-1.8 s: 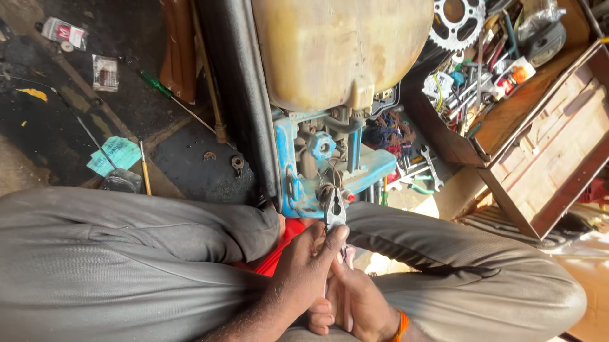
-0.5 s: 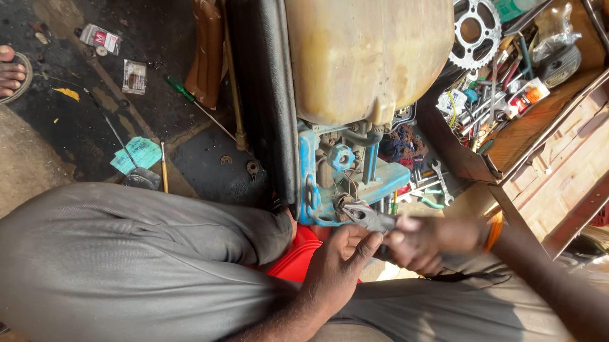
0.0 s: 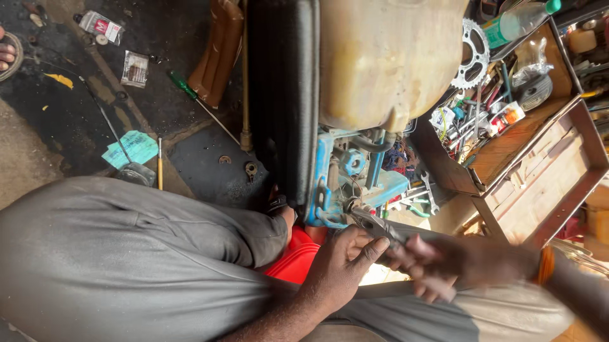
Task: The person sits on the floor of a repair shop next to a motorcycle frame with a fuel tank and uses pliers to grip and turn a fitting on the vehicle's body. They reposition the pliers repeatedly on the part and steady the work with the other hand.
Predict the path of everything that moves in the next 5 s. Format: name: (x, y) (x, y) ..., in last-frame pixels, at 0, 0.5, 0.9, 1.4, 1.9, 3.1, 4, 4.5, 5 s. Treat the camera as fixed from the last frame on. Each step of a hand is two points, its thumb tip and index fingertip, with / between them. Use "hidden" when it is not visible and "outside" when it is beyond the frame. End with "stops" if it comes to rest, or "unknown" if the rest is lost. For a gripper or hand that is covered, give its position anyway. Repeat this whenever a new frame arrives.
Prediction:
pink-handled pliers: (395, 242) (428, 251) (427, 244) (432, 244) (433, 235) (353, 250) (344, 252) stops
left hand: (384, 245)/(381, 245) (395, 232)/(412, 246) (396, 228)/(414, 244) (392, 226)/(411, 241) (390, 236)/(407, 245) (353, 230)/(346, 235) (347, 233)/(339, 238) stops
right hand: (415, 275)/(391, 273) (446, 284)/(437, 283) (461, 284)/(472, 288) (451, 276)/(465, 283) (456, 265)/(454, 225) (353, 270)/(327, 270) (340, 278)/(314, 270) (337, 270)/(314, 284) (334, 268)/(322, 294)

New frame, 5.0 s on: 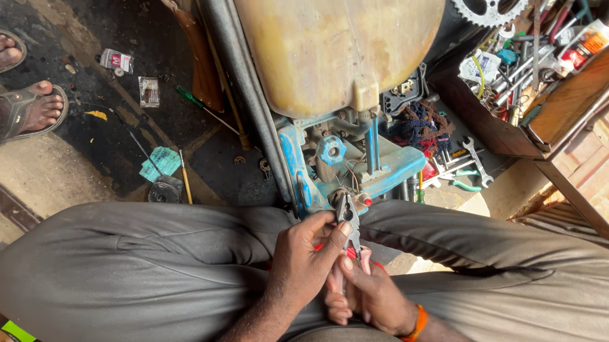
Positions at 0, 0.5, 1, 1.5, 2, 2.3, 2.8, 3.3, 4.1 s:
pink-handled pliers: (352, 245) (400, 199) (363, 245) (406, 196) (364, 246) (386, 235) (412, 207) (379, 247) (374, 249)
left hand: (347, 228)/(346, 229) (362, 222)/(366, 221) (356, 228)/(355, 241) (382, 235)/(376, 226) (356, 234)/(353, 250) (370, 234)/(372, 235) (377, 230)/(371, 219) (345, 216)/(344, 194) (350, 212)/(350, 192)
right hand: (347, 260)/(337, 288) (415, 207)/(438, 219) (366, 257)/(357, 289) (417, 199)/(434, 214) (365, 257)/(342, 279) (387, 235)/(383, 264) (414, 211)/(425, 236) (379, 251)/(369, 282) (381, 261)/(363, 291)

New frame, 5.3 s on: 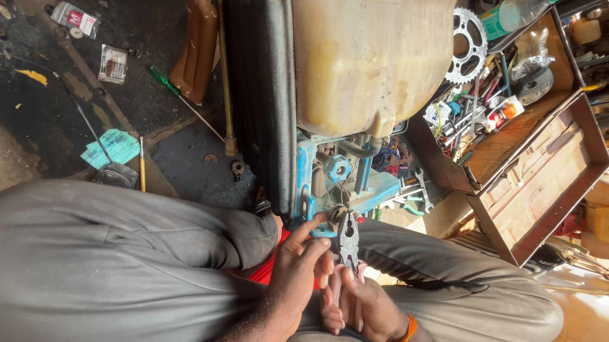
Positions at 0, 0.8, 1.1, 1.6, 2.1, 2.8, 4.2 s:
pink-handled pliers: (348, 261) (359, 260) (344, 264) (384, 218) (330, 264) (384, 228) (356, 264)
left hand: (327, 242)/(335, 219) (325, 242)/(338, 222) (316, 237)/(331, 223) (320, 226)/(330, 217) (318, 228)/(328, 221) (327, 220)/(340, 215) (327, 221)/(337, 225)
right hand: (351, 269)/(332, 290) (364, 269)/(345, 293) (345, 273)/(329, 300) (395, 223)/(409, 235) (330, 277)/(306, 304) (387, 237)/(392, 257) (365, 272)/(347, 299)

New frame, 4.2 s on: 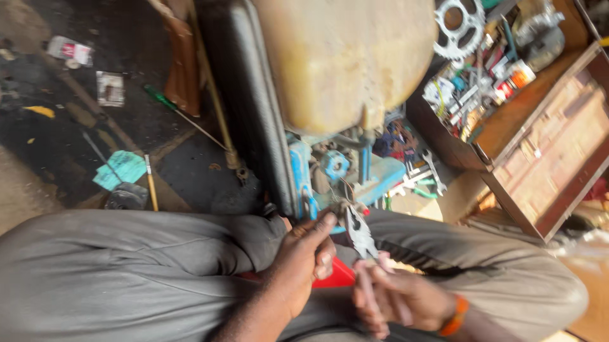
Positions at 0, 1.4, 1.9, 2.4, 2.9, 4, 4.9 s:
pink-handled pliers: (367, 256) (361, 256) (358, 255) (395, 202) (348, 258) (396, 246) (391, 234)
left hand: (331, 217)/(343, 219) (330, 216)/(339, 224) (329, 213)/(337, 221) (332, 211)/(342, 222) (334, 215)/(343, 218) (341, 217)/(354, 227) (333, 217)/(336, 233)
right hand: (377, 263)/(361, 292) (368, 265)/(350, 300) (357, 265)/(353, 302) (407, 204)/(433, 206) (350, 274)/(324, 292) (395, 255)/(392, 273) (390, 237)/(388, 251)

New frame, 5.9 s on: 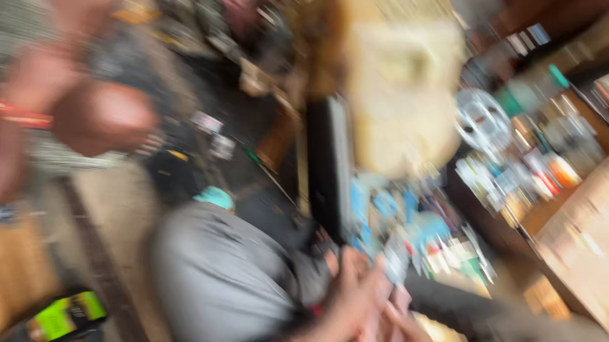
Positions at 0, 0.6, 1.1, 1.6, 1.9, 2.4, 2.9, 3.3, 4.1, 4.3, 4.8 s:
pink-handled pliers: (396, 271) (368, 286) (364, 294) (373, 294) (354, 336) (379, 272) (386, 258) (394, 266) (383, 253) (388, 255) (384, 276)
left hand: (382, 268)/(375, 272) (383, 272)/(375, 284) (381, 273)/(373, 287) (386, 278)/(375, 288) (368, 333)/(413, 305) (382, 318)/(385, 302) (430, 264)/(427, 253) (429, 296)/(429, 282) (444, 240)/(430, 224) (456, 269)/(443, 244) (410, 334)/(417, 307)
right hand: (382, 308)/(360, 310) (356, 297)/(331, 302) (355, 298)/(328, 307) (363, 316)/(341, 320) (355, 332)/(347, 333) (365, 336)/(428, 304) (446, 285)/(438, 241) (419, 318)/(458, 278) (454, 237)/(448, 213) (450, 268)/(458, 239) (412, 341)/(434, 327)

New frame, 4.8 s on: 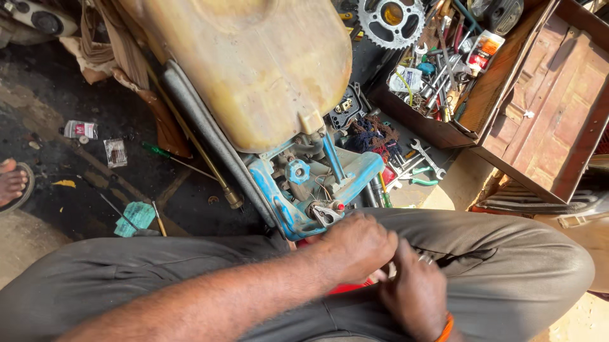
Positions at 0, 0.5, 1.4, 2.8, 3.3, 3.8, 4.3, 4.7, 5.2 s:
pink-handled pliers: (338, 223) (339, 201) (338, 199) (342, 219) (335, 194) (335, 219) (339, 202) (340, 212) (343, 201)
left hand: (376, 270)/(375, 243) (382, 168)/(376, 159) (379, 162)/(374, 156) (362, 275)/(372, 255) (373, 153)/(366, 147) (370, 263)/(372, 251) (382, 181)/(382, 171) (376, 250)/(379, 240) (395, 198)/(395, 175)
right hand: (381, 272)/(397, 252) (395, 170)/(393, 142) (403, 158)/(394, 135) (375, 281)/(397, 260) (395, 153)/(390, 130) (371, 281)/(390, 261) (404, 185)/(403, 156) (380, 278)/(396, 245) (415, 211)/(413, 168)

